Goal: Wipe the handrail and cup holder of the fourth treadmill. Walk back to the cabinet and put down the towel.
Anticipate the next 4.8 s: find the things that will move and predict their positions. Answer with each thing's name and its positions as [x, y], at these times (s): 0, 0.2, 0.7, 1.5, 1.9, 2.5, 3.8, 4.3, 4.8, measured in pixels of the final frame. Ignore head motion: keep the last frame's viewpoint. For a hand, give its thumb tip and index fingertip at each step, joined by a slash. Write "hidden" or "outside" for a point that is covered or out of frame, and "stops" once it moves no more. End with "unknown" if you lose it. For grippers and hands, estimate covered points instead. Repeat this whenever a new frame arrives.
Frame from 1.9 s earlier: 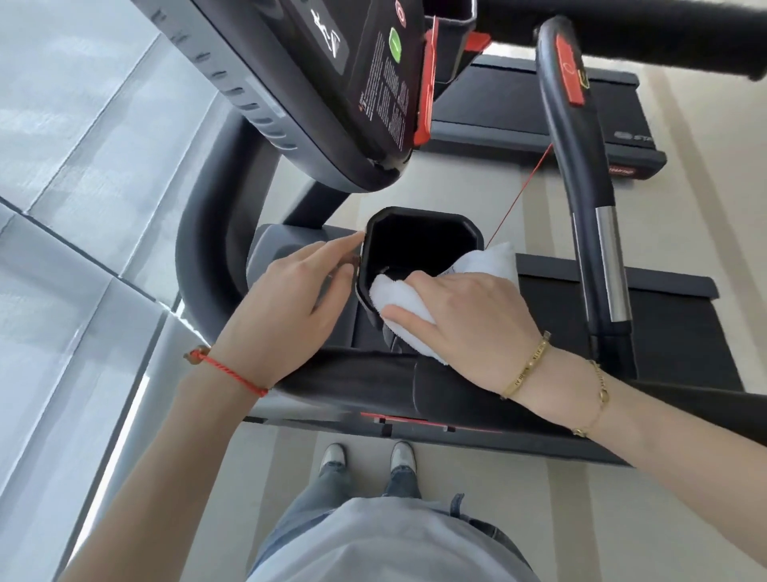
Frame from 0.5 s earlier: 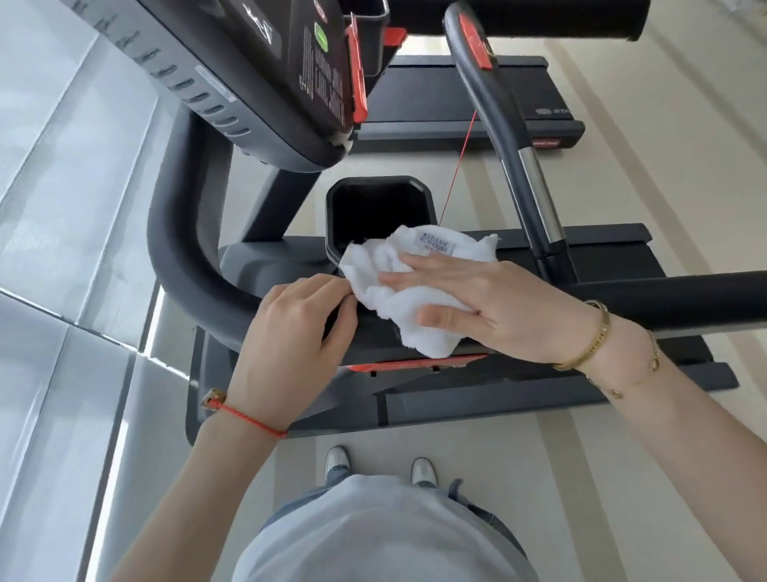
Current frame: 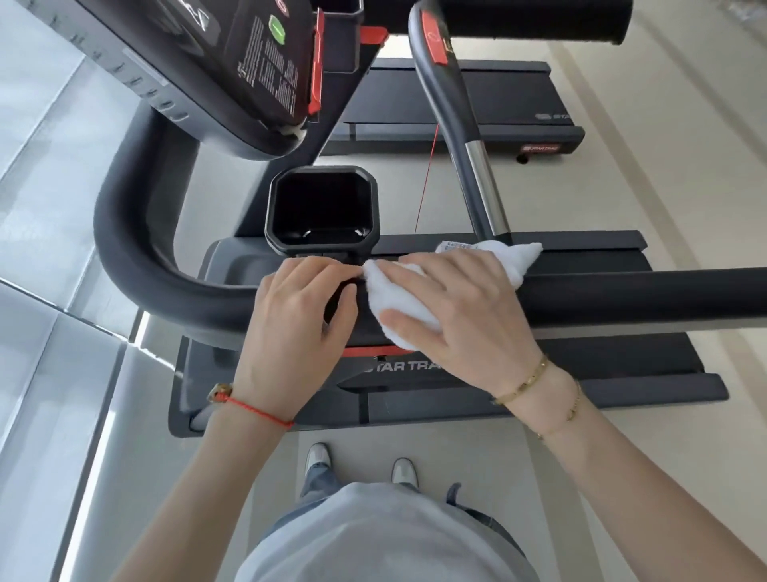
white towel: [434, 288] [479, 291] [542, 288] [565, 284] [659, 282] outside outside outside outside
left hand: [345, 288]/[357, 275] [369, 285]/[380, 270] [417, 290]/[425, 279] [468, 287]/[478, 277] [560, 285]/[567, 276] [721, 277]/[717, 269] [738, 302]/[733, 281] outside outside
right hand: [388, 301]/[390, 263] [439, 301]/[434, 263] [506, 294]/[499, 264] [527, 288]/[519, 265] [620, 281]/[611, 265] outside outside outside outside

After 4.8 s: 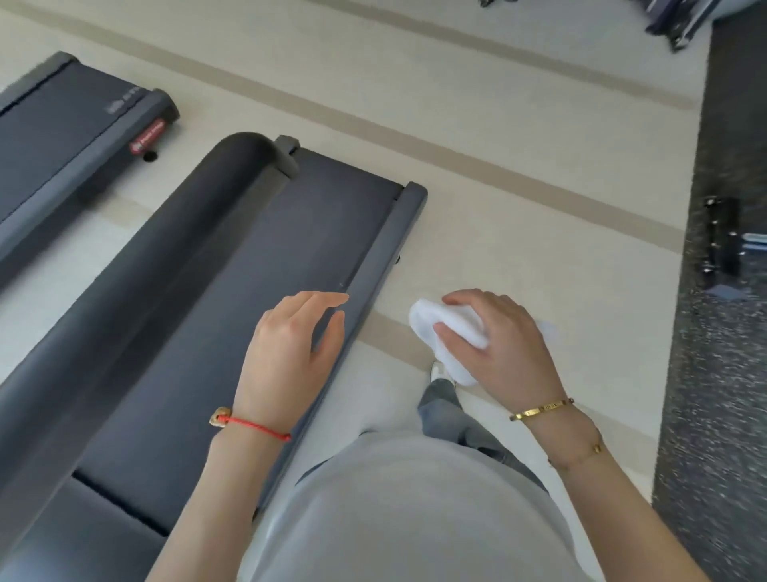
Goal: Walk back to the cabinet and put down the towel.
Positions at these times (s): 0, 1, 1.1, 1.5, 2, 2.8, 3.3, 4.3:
white towel: [458, 336] [615, 121] [608, 98] outside outside outside outside outside
left hand: [331, 319]/[341, 302] [517, 97]/[522, 93] [516, 76]/[520, 71] outside outside outside outside outside
right hand: [442, 324]/[444, 305] [606, 109]/[605, 105] [598, 87]/[599, 83] outside outside outside outside outside

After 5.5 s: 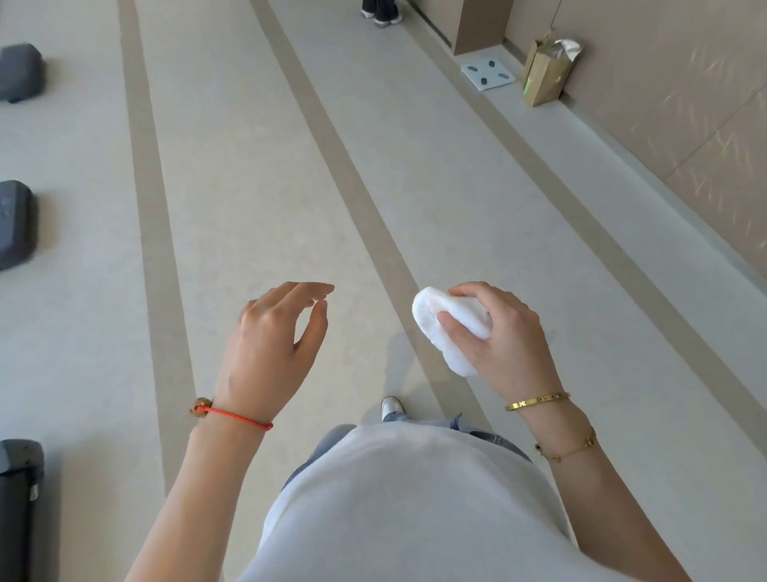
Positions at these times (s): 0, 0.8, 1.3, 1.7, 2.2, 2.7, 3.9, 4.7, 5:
white towel: [455, 325] [372, 45] outside outside outside outside outside outside outside
left hand: [316, 304]/[329, 291] [288, 23]/[296, 20] outside outside outside outside outside outside outside
right hand: [444, 313]/[452, 299] [367, 39]/[371, 35] outside outside outside outside outside outside outside

